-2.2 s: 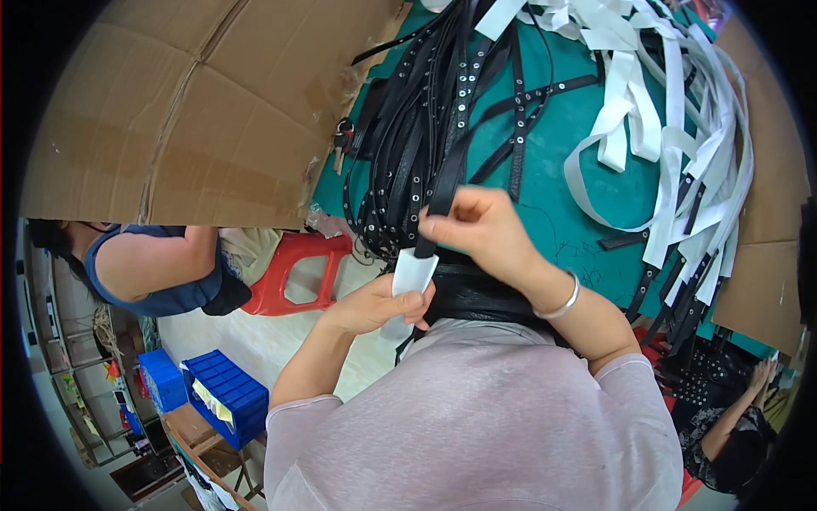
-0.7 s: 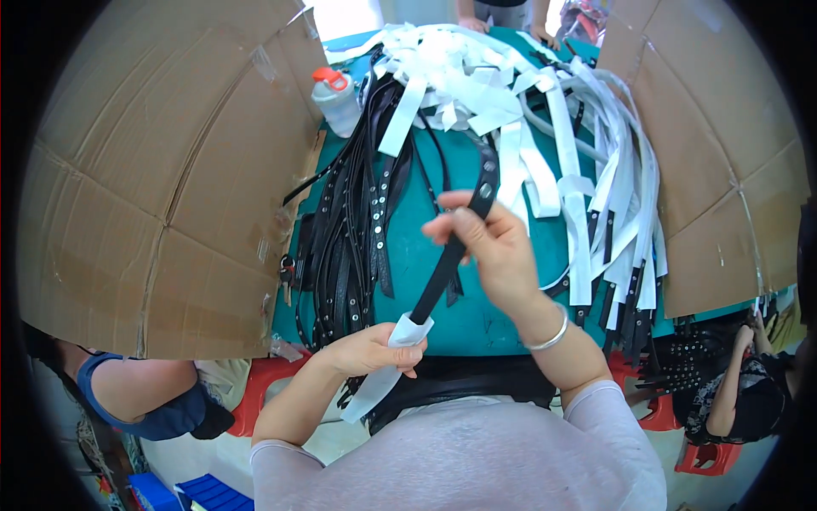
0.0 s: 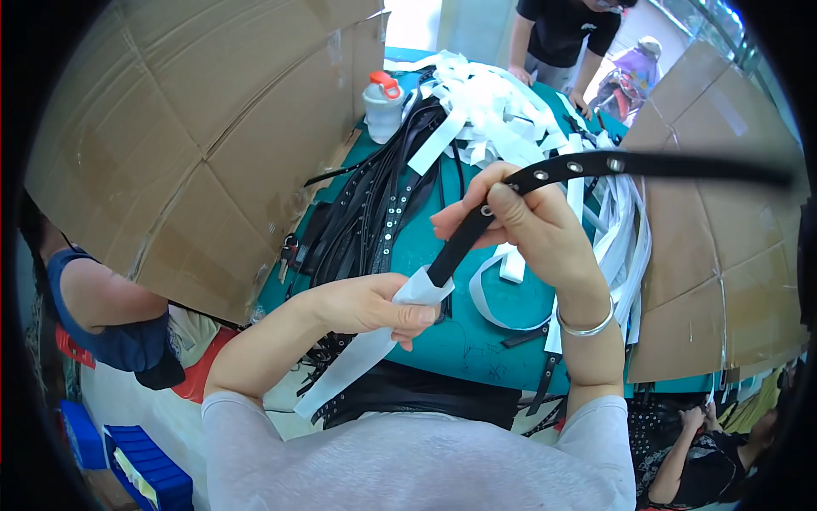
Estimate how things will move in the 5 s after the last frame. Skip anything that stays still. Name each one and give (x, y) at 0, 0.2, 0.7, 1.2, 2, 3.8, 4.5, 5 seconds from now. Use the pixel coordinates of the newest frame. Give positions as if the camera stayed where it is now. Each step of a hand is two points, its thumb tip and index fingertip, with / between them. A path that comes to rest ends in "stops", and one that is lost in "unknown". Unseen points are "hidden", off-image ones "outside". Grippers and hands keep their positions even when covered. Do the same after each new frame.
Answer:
black eyelet belt: (462, 243) (470, 247) (481, 213) (526, 221) hidden hidden hidden hidden
white belt sleeve: (357, 358) (354, 356) (376, 335) (526, 221) hidden hidden hidden hidden
black eyelet belt: (460, 172) (460, 172) (460, 172) (460, 172) (460, 172) (460, 172) (455, 199) (470, 221)
white belt sleeve: (512, 262) (512, 262) (512, 262) (512, 262) (500, 241) hidden (378, 356) (359, 367)
black belt in white sleeve: (574, 198) (574, 198) (574, 198) (574, 198) (582, 213) (578, 233) stops
left hand: (435, 318)/(417, 329) (432, 305)/(415, 323) (457, 263)/(453, 284) (476, 44)/(483, 50) (499, 251)/(513, 242) unknown
right hand: (501, 172)/(478, 194) (570, 120)/(528, 140) (484, 182)/(452, 185) (556, 338)/(525, 332) (570, 239)/(564, 227) (463, 272)/(474, 263) (477, 223)/(475, 235) (461, 257)/(450, 263)

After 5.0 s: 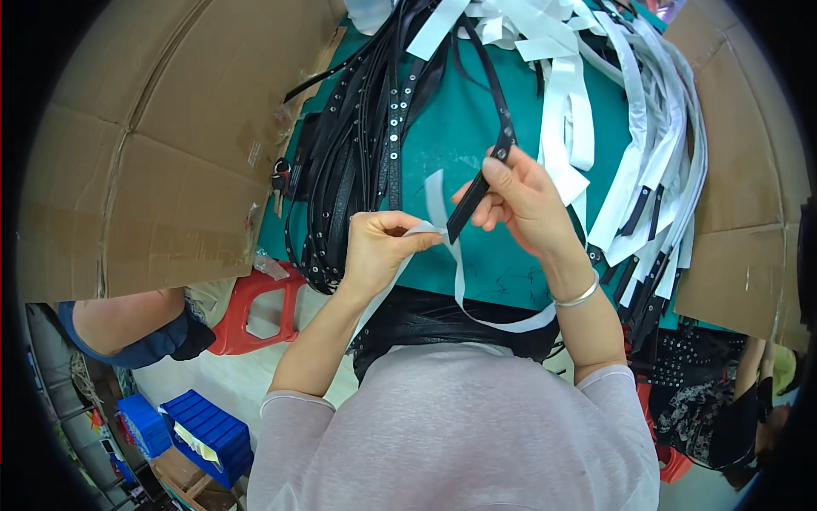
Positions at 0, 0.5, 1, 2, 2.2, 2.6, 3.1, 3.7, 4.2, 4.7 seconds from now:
black eyelet belt: (498, 102) (527, 121) (476, 118) (434, 129) (445, 132) (431, 157) (404, 188) (371, 197) (410, 155) (498, 91)
white belt sleeve: (380, 294) (399, 280) (399, 292) (371, 321) (359, 327) (354, 301) (346, 327) (334, 304) (337, 312) (313, 328)
left hand: (435, 240)/(431, 233) (447, 246)/(441, 239) (438, 220)/(445, 227) (411, 253)/(396, 278) (407, 249)/(388, 272) (422, 210)/(398, 235) (388, 252)/(368, 275) (365, 242)/(347, 266) (383, 244)/(367, 266) (478, 147)/(453, 181)
right hand: (488, 158)/(474, 166) (490, 172)/(483, 167) (450, 216)/(450, 207) (421, 162)/(418, 172) (427, 160)/(427, 171) (439, 146)/(423, 157) (403, 156)/(392, 163) (381, 156)/(368, 165) (445, 44)/(413, 52) (538, 27)/(500, 35)

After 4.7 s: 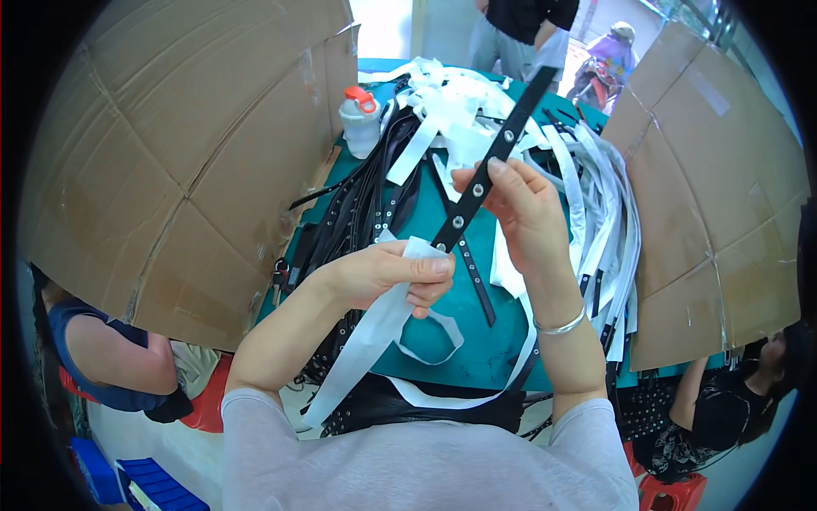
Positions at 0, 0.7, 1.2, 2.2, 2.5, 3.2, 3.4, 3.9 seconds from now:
black eyelet belt: (457, 224) (487, 212) (643, 203) hidden hidden hidden hidden hidden
white belt sleeve: (364, 345) (487, 212) (643, 203) hidden hidden hidden hidden hidden
black eyelet belt: (467, 262) (467, 262) (467, 262) (486, 262) (473, 252) (516, 243) (530, 236) (529, 242)
white belt sleeve: (440, 332) (440, 332) (440, 332) (471, 353) (486, 348) (460, 366) (461, 361) (456, 359)
left hand: (445, 260)/(430, 281) (526, 39)/(529, 49) (563, 43)/(554, 54) (433, 344)/(427, 337) (445, 326)/(445, 331) (439, 336)/(439, 324) (442, 346)/(441, 336) (441, 341)/(439, 334)
right hand: (481, 183)/(460, 187) (456, 325)/(428, 314) (647, 271)/(645, 264) (485, 312)/(481, 325) (446, 331)/(453, 339) (515, 280)/(499, 279) (503, 283)/(503, 277) (485, 300)/(492, 291)

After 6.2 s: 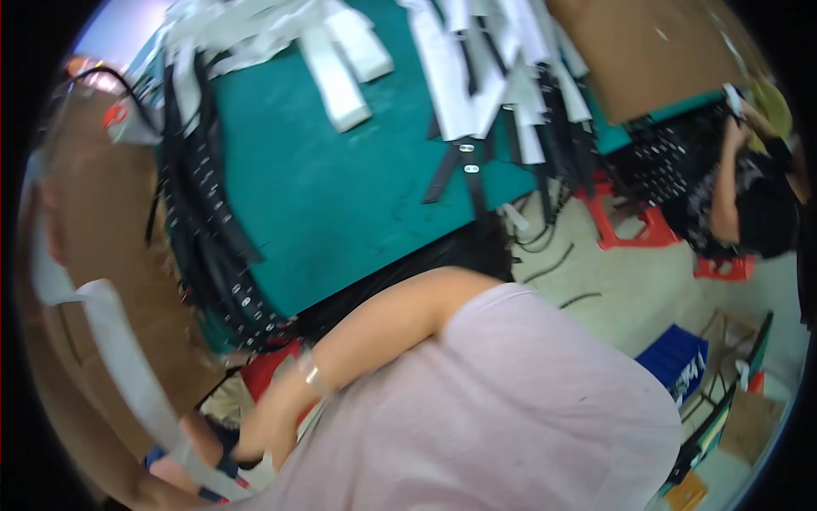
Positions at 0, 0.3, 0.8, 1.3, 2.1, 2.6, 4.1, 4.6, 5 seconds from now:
black eyelet belt: hidden (268, 196) (259, 198) (264, 219) (218, 271) (203, 331) (127, 288) (216, 223) (161, 239)
white belt sleeve: hidden (285, 368) (294, 369) (293, 367) (260, 379) (269, 348) (205, 396) (268, 335) (245, 341)
right hand: (272, 456)/(238, 442) (278, 195)/(261, 219) (246, 236)/(258, 247) (253, 260)/(261, 256) (267, 275)/(274, 276) (277, 221)/(273, 222) (222, 200)/(233, 211) (243, 156)/(243, 178) (233, 102)/(239, 126)

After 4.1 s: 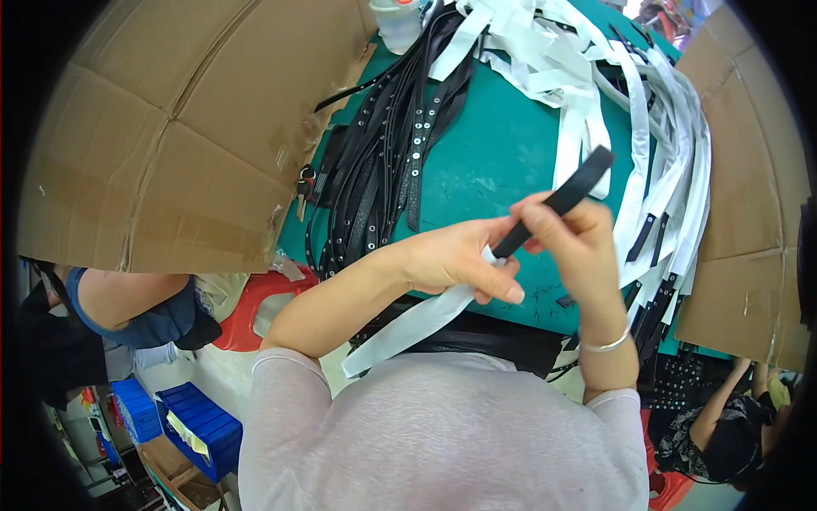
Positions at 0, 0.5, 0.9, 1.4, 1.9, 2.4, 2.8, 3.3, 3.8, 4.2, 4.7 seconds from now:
black eyelet belt: (543, 215) (556, 228) (592, 229) (651, 208) (645, 204) (693, 176) (583, 122) (751, 135) (719, 172) (719, 172) hidden
white belt sleeve: (415, 326) (435, 304) (453, 302) (505, 300) (466, 307) (522, 318) (583, 122) (751, 135) (719, 172) (719, 172) hidden
black belt in white sleeve: (640, 134) (640, 134) (640, 134) (640, 134) (640, 134) (640, 134) (640, 134) (640, 134) (654, 169) (650, 156) (640, 178)
left hand: (513, 305)/(530, 260) (450, 293)/(455, 317) (467, 266)/(475, 308) (518, 218)/(538, 264) (483, 223)/(508, 250) (534, 199)/(545, 218) outside (615, 81)/(600, 58) (522, 177)/(515, 150) (427, 201)/(418, 180) (401, 211)/(396, 194)
right hand: (534, 203)/(517, 209) (556, 189)/(529, 193) (611, 179)/(579, 177) (594, 175)/(574, 175) (614, 110)/(583, 106) (587, 133)/(561, 129) (508, 260)/(454, 242) (735, 152)/(740, 149) (613, 196)/(642, 186) (647, 183)/(661, 170) (443, 77)/(445, 71)

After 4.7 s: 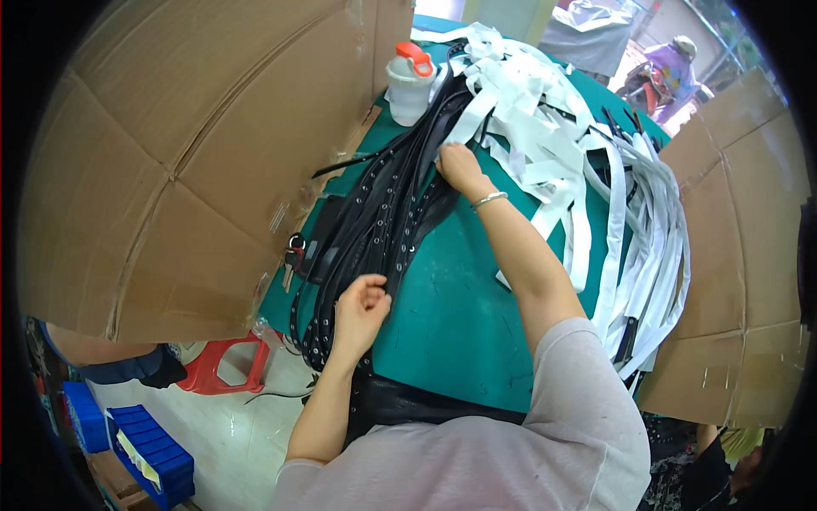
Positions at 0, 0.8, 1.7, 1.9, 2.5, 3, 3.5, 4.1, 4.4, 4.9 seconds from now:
black eyelet belt: hidden (427, 236) (540, 278) (562, 282) (530, 276) (523, 275) (491, 267) (457, 276) (428, 293) (436, 313)
white belt sleeve: (470, 121) (320, 325) (444, 388) (441, 392) (435, 395) (430, 394) (426, 394) (413, 417) (369, 439) (343, 459)
left hand: (386, 300)/(382, 282) (166, 427)/(157, 403) (449, 366)/(443, 348) (444, 367)/(435, 352) (437, 354)/(437, 348) (435, 351)/(436, 351) (441, 364)/(447, 357) (421, 376)/(417, 395) (371, 419)/(362, 425) (351, 446)/(346, 444)
right hand: (435, 158)/(438, 151) (435, 290)/(448, 283) (523, 312)/(507, 313) (532, 320)/(517, 307) (492, 325)/(492, 324) (486, 326)/(484, 329) (445, 343)/(448, 349) (441, 317)/(427, 319) (415, 304)/(405, 296) (409, 333)/(403, 323)

